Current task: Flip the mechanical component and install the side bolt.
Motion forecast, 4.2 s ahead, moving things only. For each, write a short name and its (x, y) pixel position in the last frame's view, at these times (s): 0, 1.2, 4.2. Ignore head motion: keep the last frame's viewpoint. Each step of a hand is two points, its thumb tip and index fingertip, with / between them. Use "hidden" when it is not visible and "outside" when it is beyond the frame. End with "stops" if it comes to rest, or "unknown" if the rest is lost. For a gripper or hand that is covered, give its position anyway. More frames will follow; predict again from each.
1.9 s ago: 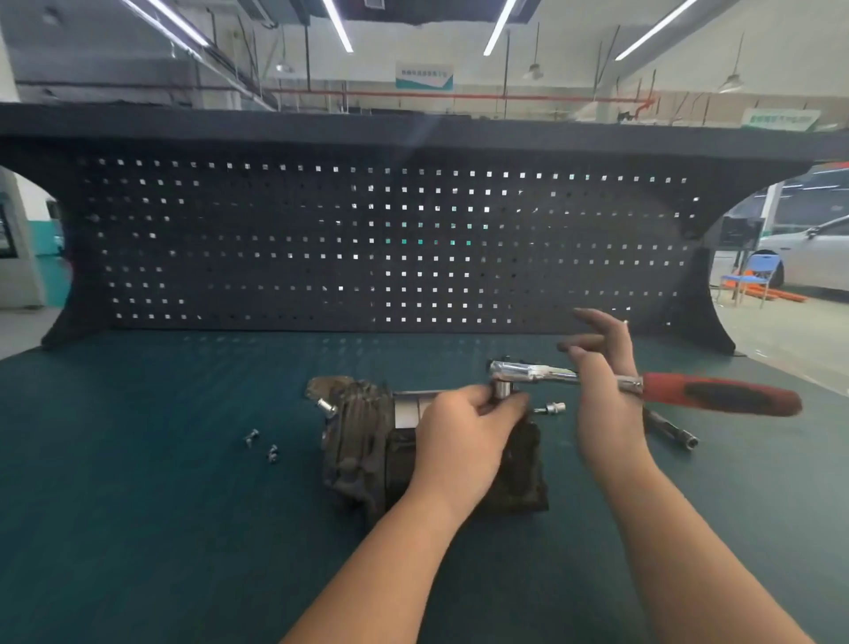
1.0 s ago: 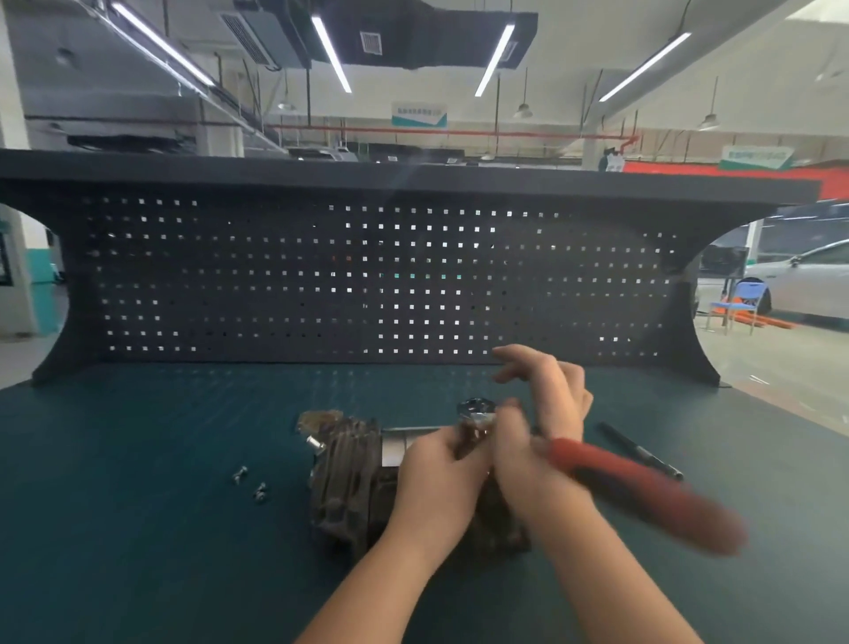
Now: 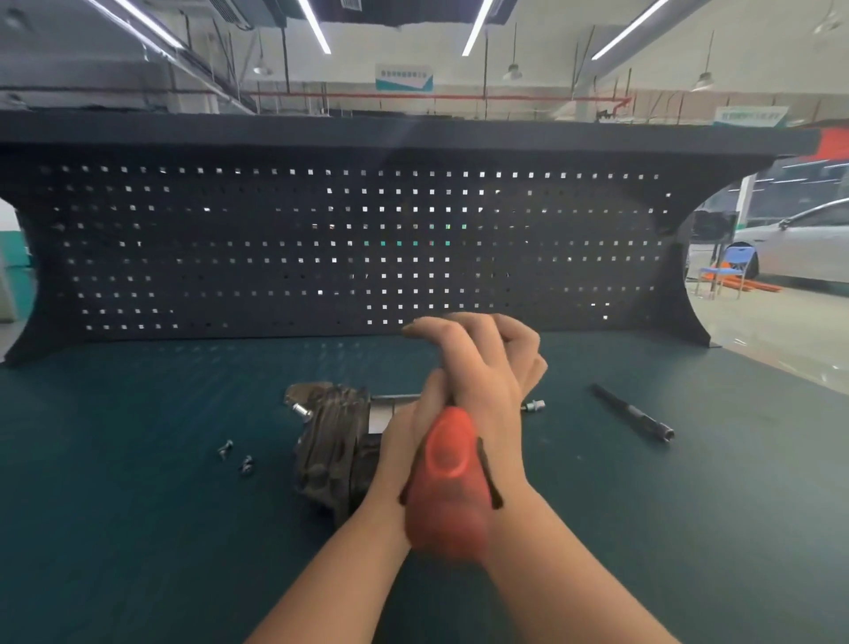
red-handled ratchet wrench: (451, 465) (580, 394) (613, 371)
metal compressor assembly: (385, 454) (395, 458) (410, 450)
chrome socket bit: hidden (455, 398) (477, 392)
left hand: (432, 415)/(453, 373) (478, 404)/(490, 424) (508, 396)/(519, 397)
right hand: (429, 373)/(413, 313) (493, 376)/(465, 297) (546, 354)/(526, 331)

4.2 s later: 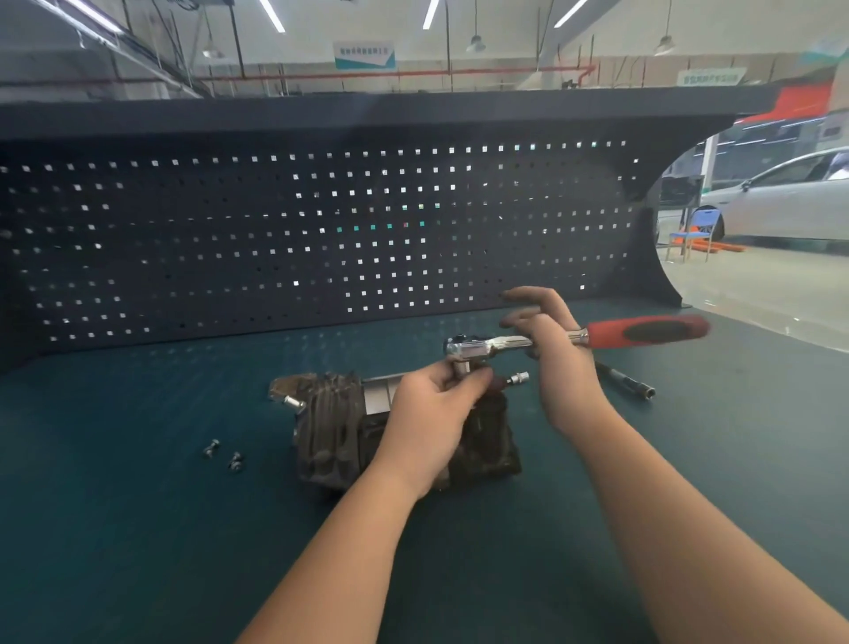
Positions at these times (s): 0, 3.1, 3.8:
red-handled ratchet wrench: (590, 336) (584, 423) (540, 372)
left hand: (491, 370)/(502, 369) (483, 387)/(498, 393) (470, 384)/(486, 385)
right hand: (525, 324)/(504, 304) (493, 341)/(457, 329) (482, 344)/(441, 322)

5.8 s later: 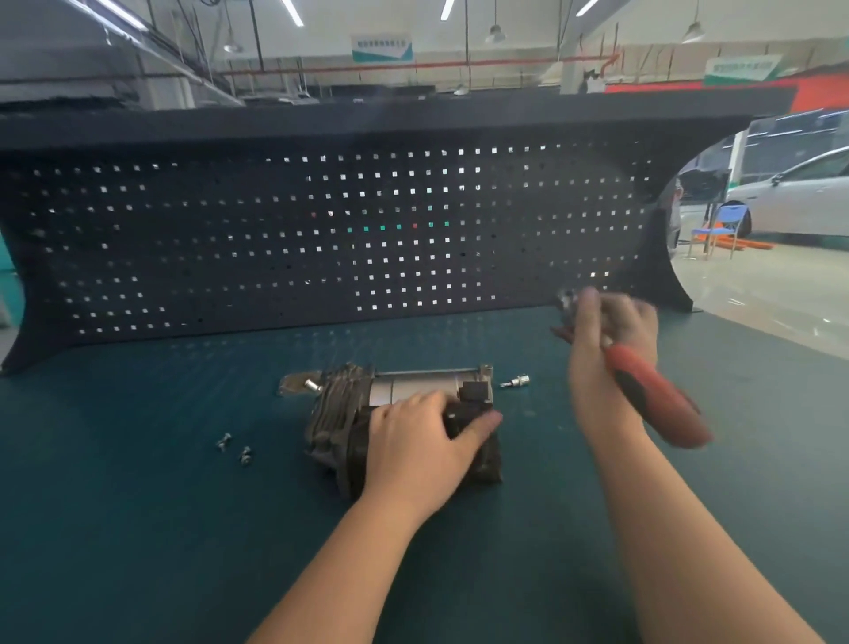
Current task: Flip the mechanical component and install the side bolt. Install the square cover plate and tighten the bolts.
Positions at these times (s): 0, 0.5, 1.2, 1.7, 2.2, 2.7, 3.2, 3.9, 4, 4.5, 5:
red-handled ratchet wrench: (634, 372) (563, 421) (559, 439) (553, 423) (553, 423) (553, 423) (553, 423) (553, 423) (553, 423) (566, 447) (578, 404)
metal compressor assembly: (405, 428) (404, 431) (409, 442) (409, 441) (393, 414) (399, 425) (411, 435) (405, 399) (400, 391) (393, 384) (381, 382)
chrome socket bit: hidden hidden hidden (560, 387) (560, 387) (560, 387) (560, 387) (560, 387) (560, 387) (564, 392) (552, 360)
left hand: (499, 407)/(467, 419) (493, 419)/(449, 424) (313, 367)/(307, 399) (303, 377)/(311, 407) (262, 372)/(290, 380) (262, 421)/(264, 367) (248, 447)/(260, 389) (277, 367)/(288, 342) (280, 354)/(288, 331) (349, 364)/(327, 325) (423, 341)/(443, 327)
right hand: (587, 284)/(573, 309) (523, 414)/(530, 412) (570, 412)/(538, 408) (450, 383)/(455, 383) (468, 333)/(462, 342) (500, 388)/(462, 343) (520, 413)/(483, 356) (483, 351)/(464, 333) (475, 343)/(456, 328) (530, 399)/(561, 410) (564, 353)/(557, 363)

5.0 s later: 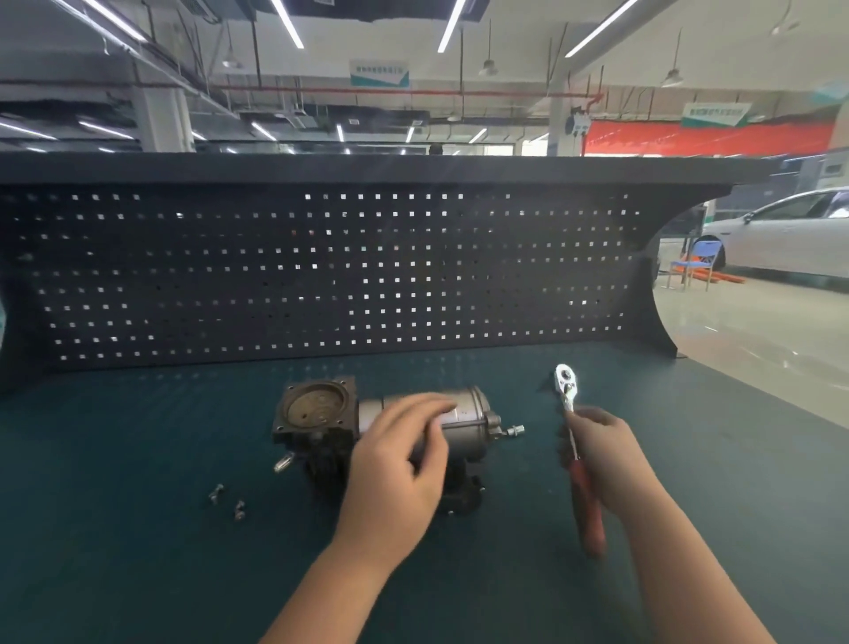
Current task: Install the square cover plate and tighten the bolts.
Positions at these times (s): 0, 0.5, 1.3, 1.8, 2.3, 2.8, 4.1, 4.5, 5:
red-handled ratchet wrench: (578, 471) (600, 485) (619, 458) (573, 446) (561, 446) (530, 434) (540, 408) (556, 402) (553, 403)
chrome socket bit: (553, 418) (545, 380) (529, 377) (538, 410) (547, 446) stops
chrome socket bit: (513, 430) (513, 430) (513, 430) (513, 430) (513, 430) hidden (455, 345) (464, 346) (471, 344)
left hand: (435, 416)/(453, 400) (542, 394)/(548, 368) (517, 380)/(528, 387) (518, 369)/(509, 342) (484, 361)/(503, 344) (494, 353)/(493, 332) (447, 341)/(463, 345) (453, 332)/(476, 345) (463, 328)/(488, 350)
right hand: (562, 412)/(556, 422) (564, 376)/(549, 397) (620, 347)/(611, 372) (526, 384)/(535, 394) (533, 409)/(541, 415) (504, 385)/(510, 391) (486, 316)/(457, 308) (495, 314)/(465, 309) (498, 317)/(462, 321)

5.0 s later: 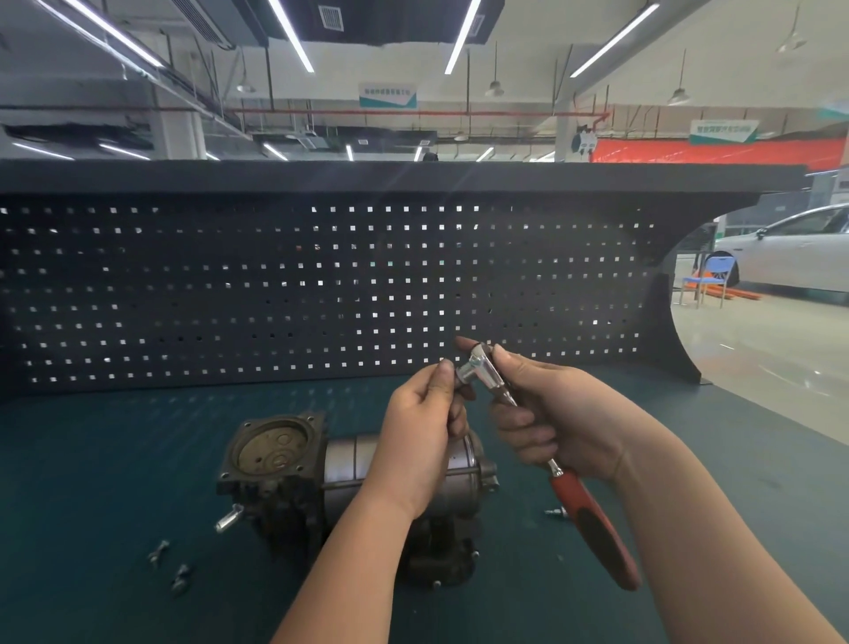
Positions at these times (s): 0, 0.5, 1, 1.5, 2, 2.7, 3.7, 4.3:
red-handled ratchet wrench: (557, 475) (548, 475) (566, 484) (564, 500) (541, 510) (288, 514) (288, 536) (339, 496)
metal compressor assembly: (356, 494) (356, 494) (356, 494) (356, 494) (356, 494) (342, 503) (341, 506) (349, 502)
left hand: (448, 359)/(478, 387) (450, 353)/(479, 379) (458, 358)/(486, 381) (409, 346)/(432, 358) (298, 448)/(204, 390) (268, 478)/(266, 430) (207, 524)/(201, 536) (242, 420)/(217, 505)
right hand: (489, 347)/(447, 351) (475, 349)/(481, 378) (477, 351)/(481, 373) (452, 417)/(520, 364) (438, 437)/(490, 408) (343, 401)/(283, 380) (224, 494)/(267, 382) (346, 395)/(305, 347)

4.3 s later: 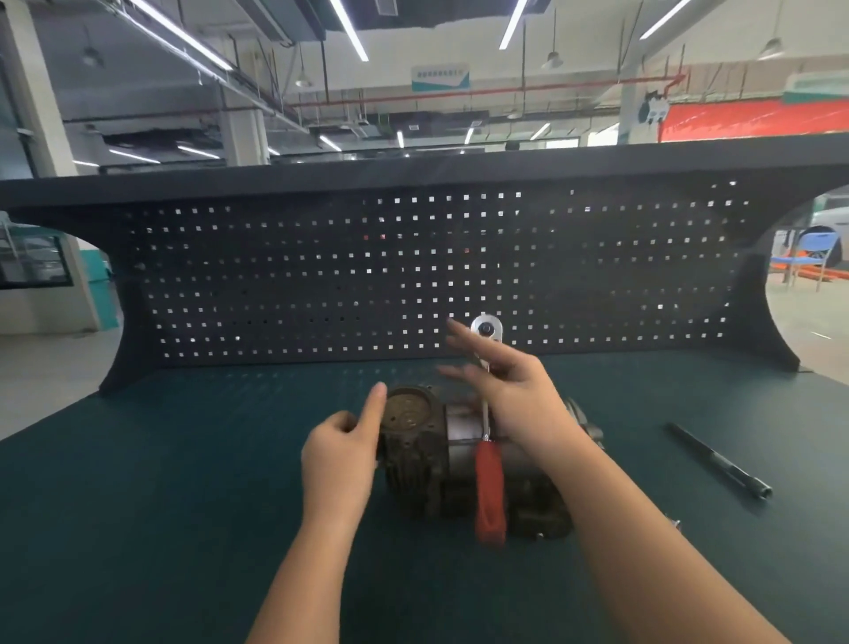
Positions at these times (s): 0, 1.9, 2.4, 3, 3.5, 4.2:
red-handled ratchet wrench: (488, 445) (654, 501) (654, 491) stops
metal compressor assembly: (471, 458) (476, 458) (473, 456) (461, 445) (468, 432) (464, 447)
square metal cover plate: hidden hidden hidden (368, 429) (381, 425) (353, 367)
left hand: (379, 386)/(363, 454) (363, 398)/(359, 450) (377, 411)/(374, 442) (335, 416)/(347, 421) (380, 426)/(362, 429) (317, 365)/(317, 385)
right hand: (467, 367)/(439, 324) (621, 482)/(648, 491) (610, 345)/(641, 351) (382, 372)/(385, 381) (379, 360)/(381, 377) (396, 444)/(420, 330)

